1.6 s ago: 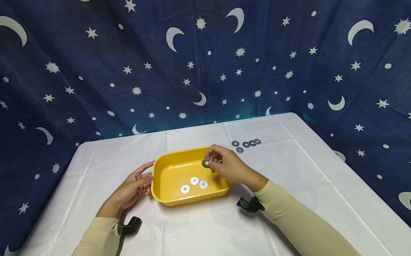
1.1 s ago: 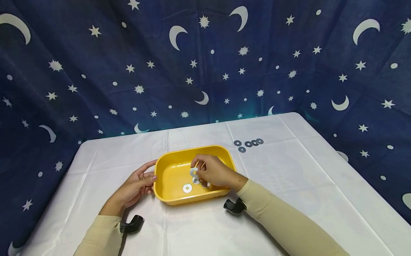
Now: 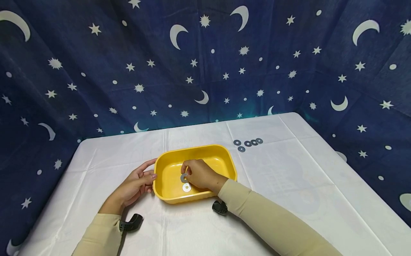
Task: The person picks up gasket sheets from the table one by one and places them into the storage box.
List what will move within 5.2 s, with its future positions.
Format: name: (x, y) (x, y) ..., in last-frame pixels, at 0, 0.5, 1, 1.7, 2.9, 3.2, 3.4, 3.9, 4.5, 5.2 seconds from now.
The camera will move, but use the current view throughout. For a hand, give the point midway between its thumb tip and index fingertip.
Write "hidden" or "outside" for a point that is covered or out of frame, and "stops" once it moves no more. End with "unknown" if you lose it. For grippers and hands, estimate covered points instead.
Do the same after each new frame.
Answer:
right hand: (185, 176) (188, 175) (195, 165) (224, 143) (242, 148) (243, 150) (243, 152) (244, 156) (244, 156) (239, 149)

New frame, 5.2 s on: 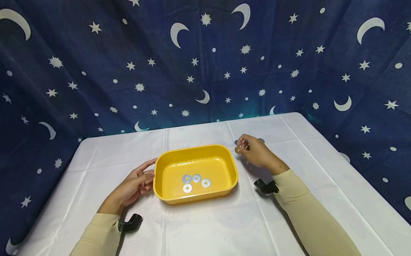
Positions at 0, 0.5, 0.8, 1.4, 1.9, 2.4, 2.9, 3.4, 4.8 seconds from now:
round metal washer gasket: (238, 150) (225, 148) (210, 157) (201, 168) stops
right hand: (240, 149) (227, 148) (212, 157) (202, 167) (203, 170) (203, 169) (201, 167) (212, 145) (240, 142)

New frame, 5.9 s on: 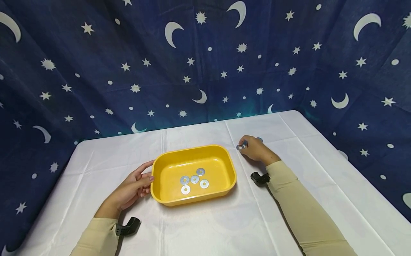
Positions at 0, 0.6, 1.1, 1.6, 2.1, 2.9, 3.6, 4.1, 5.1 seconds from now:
round metal washer gasket: (240, 147) (241, 149) (239, 151) (237, 153) (234, 148) (219, 153) (204, 165) (194, 177) (198, 188)
right hand: (242, 148) (243, 150) (241, 151) (240, 151) (236, 146) (221, 151) (205, 164) (197, 176) (199, 186)

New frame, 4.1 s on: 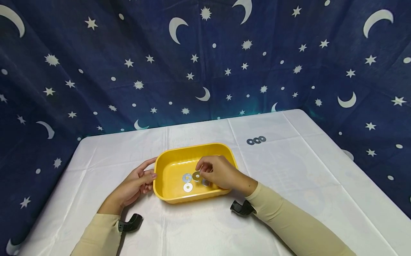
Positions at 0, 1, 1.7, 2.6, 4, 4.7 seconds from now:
round metal washer gasket: (197, 176) (200, 187) stops
right hand: (200, 174) (202, 184) (202, 182) (218, 151) (260, 133) (264, 138)

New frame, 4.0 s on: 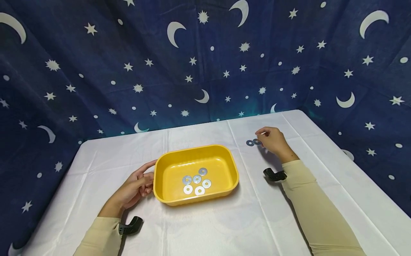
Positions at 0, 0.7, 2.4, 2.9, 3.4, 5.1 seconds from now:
round metal washer gasket: hidden (262, 139) hidden (235, 152) (214, 162) (176, 189)

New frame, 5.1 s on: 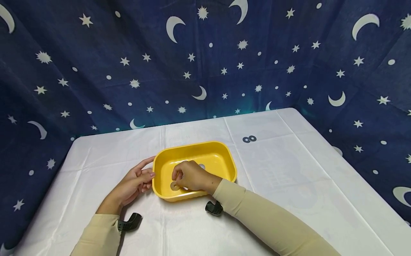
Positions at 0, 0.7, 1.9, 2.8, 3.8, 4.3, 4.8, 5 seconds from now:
right hand: (175, 184) (177, 177) (243, 136) (255, 137) (255, 140) (256, 141) (255, 142) (252, 143)

